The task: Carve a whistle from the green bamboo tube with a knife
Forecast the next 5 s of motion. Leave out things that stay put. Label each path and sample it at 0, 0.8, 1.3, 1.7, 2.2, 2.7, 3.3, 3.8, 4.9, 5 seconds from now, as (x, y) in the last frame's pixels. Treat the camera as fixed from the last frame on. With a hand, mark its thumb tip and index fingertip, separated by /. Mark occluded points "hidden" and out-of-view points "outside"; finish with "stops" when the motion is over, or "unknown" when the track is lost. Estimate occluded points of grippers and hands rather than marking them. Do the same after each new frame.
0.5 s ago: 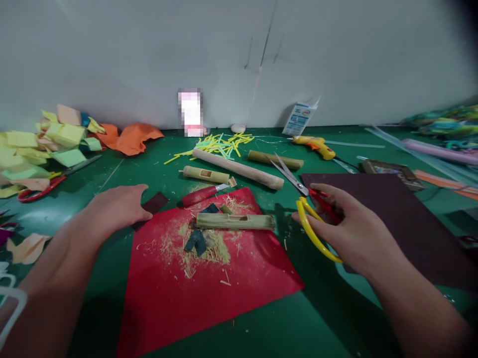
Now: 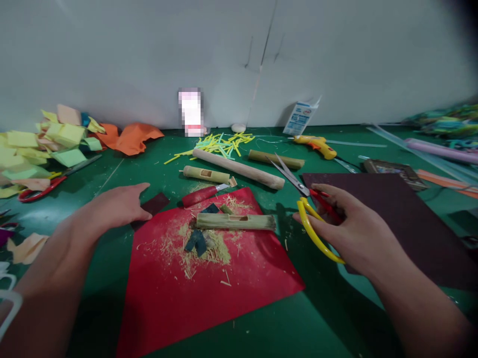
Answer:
scissors with yellow and red handles: (308, 199) (295, 217) (273, 237) (266, 237) (262, 239) (261, 239) (263, 240) (268, 241) (319, 213) (318, 214)
dark maroon sandpaper strip: (154, 206) (162, 179) (212, 197) (221, 206) (220, 207) (217, 207) (217, 208) (220, 211) (157, 188) (157, 188)
right hand: (297, 212)/(310, 187) (284, 240)/(291, 194) (268, 266)/(269, 205) (261, 274)/(262, 207) (262, 256)/(256, 210) (265, 256)/(254, 214) (270, 256)/(253, 219) (266, 249)/(245, 226) (318, 215)/(320, 204) (321, 218)/(323, 206)

